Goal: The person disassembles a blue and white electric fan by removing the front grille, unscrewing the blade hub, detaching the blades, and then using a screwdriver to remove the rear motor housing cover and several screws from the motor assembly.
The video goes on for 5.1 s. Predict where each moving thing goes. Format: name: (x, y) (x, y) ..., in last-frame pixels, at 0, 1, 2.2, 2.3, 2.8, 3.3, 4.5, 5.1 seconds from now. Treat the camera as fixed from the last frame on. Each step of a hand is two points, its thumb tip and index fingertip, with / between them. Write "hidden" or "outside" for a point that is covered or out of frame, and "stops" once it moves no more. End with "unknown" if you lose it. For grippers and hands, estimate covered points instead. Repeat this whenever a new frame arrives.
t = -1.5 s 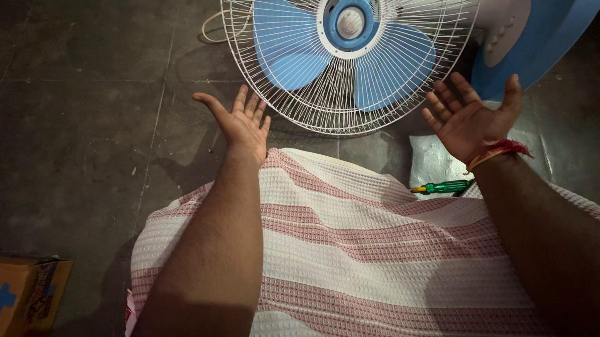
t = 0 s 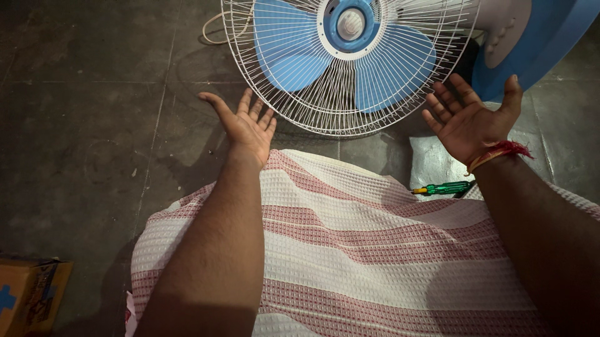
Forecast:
white wire front grille: (352, 26) (352, 26) (352, 26) (352, 26) (365, 37) (363, 59) (369, 48) outside
blue and white fan body: (412, 14) (412, 14) (412, 14) (412, 14) (426, 20) (424, 30) (422, 37) (422, 37)
blue three-blade propeller: (351, 26) (351, 26) (351, 26) (351, 26) (366, 38) (361, 59) (363, 68) (363, 68)
white hub cap nut: (351, 23) (351, 23) (351, 23) (351, 23) (368, 37) (362, 60) (363, 68) (363, 68)
left hand: (201, 99)/(249, 92) (306, 136)/(286, 154) (248, 95)/(252, 103) (246, 90)/(259, 99) (244, 91)/(264, 102) (219, 86)/(239, 99) (259, 69)/(238, 75) (311, 48)/(255, 48)
right hand: (516, 78)/(450, 77) (425, 179)/(425, 164) (453, 92)/(440, 81) (460, 86)/(439, 79) (488, 77)/(451, 90) (504, 72)/(474, 93) (485, 61)/(496, 45) outside

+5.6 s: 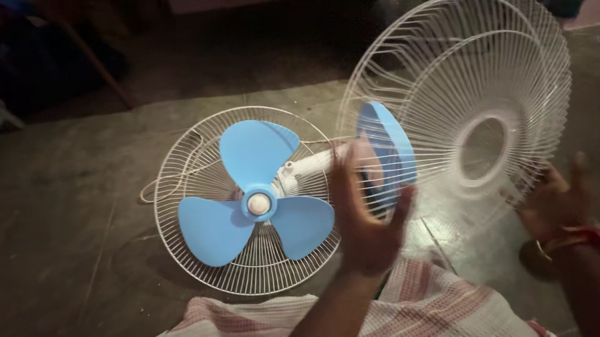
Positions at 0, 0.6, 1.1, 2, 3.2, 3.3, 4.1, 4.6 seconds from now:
white wire front grille: (464, 131) (541, 221) (503, 225) (382, 234) stops
left hand: (414, 192)/(349, 150) (487, 236)/(438, 199) (443, 256)/(417, 218) (252, 236)/(257, 226) (253, 248)/(227, 216) (255, 252)/(227, 217) (253, 256)/(228, 217) (255, 256)/(229, 217)
right hand: (582, 155)/(522, 151) outside (592, 224)/(586, 233) (395, 175)/(403, 146) (236, 222)/(240, 212) (239, 224)/(239, 215) (235, 219)/(241, 209) (238, 226)/(241, 209)

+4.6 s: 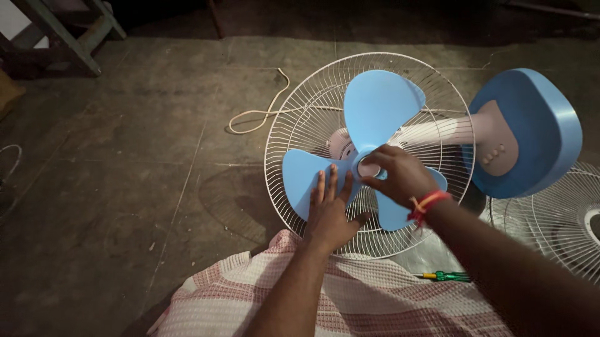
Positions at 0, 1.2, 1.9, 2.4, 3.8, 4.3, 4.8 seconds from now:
left hand: (368, 216)/(347, 169) (350, 191)/(329, 158) (339, 199)/(323, 158) (342, 201)/(324, 162) (347, 209)/(328, 163) stops
right hand: (362, 181)/(365, 165) (363, 179)/(361, 167) (368, 182)/(364, 165) (391, 229)/(392, 231) (375, 212)/(378, 209) (373, 214)/(380, 204) (374, 206)/(393, 179)

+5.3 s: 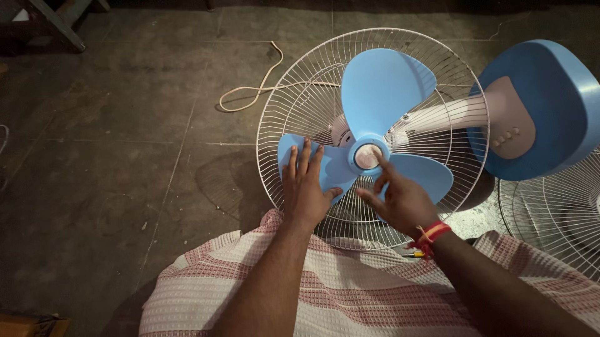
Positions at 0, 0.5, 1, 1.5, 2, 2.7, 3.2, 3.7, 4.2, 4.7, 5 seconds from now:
right hand: (360, 198)/(377, 153) (366, 191)/(386, 152) (367, 185)/(393, 144) (368, 186)/(390, 148) (355, 192)/(375, 153) (369, 186)/(385, 158) (372, 182)/(392, 157) (375, 176)/(396, 149) (377, 177)/(396, 152) (383, 171)/(399, 148) (374, 183)/(405, 139)

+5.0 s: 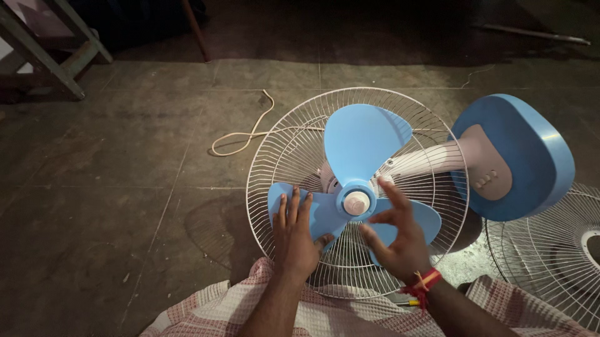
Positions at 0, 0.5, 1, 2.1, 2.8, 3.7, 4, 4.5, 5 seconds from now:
left hand: (332, 239)/(308, 192) (332, 237)/(308, 193) (332, 238)/(309, 192) (333, 237)/(308, 192) (341, 229)/(338, 195) (348, 233)/(343, 195) stops
right hand: (362, 231)/(388, 190) (357, 237)/(387, 194) (348, 250)/(366, 196) (356, 235)/(381, 191) (355, 238)/(367, 194) (350, 244)/(364, 203) (352, 242)/(368, 198) (354, 242)/(369, 194) (351, 240)/(375, 193)

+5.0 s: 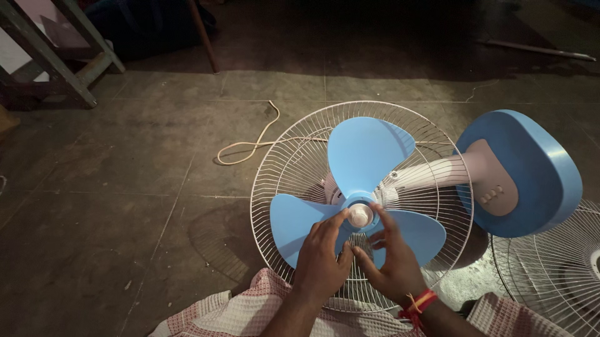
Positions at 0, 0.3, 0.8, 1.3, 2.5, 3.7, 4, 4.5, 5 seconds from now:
white hub cap nut: (360, 215) (357, 218) (357, 219) (361, 225) (588, 254) (582, 246) stops
left hand: (348, 245)/(342, 210) (347, 245)/(343, 210) (351, 245)/(346, 217) (356, 245)/(351, 217) (352, 237)/(348, 225) (317, 214)/(267, 197) (310, 211)/(268, 196) (295, 204)/(267, 198) (304, 216)/(273, 213)
right hand: (352, 251)/(377, 204) (359, 245)/(385, 206) (362, 237)/(373, 211) (366, 245)/(363, 225) (564, 259)/(585, 257) (362, 216)/(375, 195) (362, 218)/(375, 197) (360, 221)/(374, 206) (357, 221)/(368, 205)

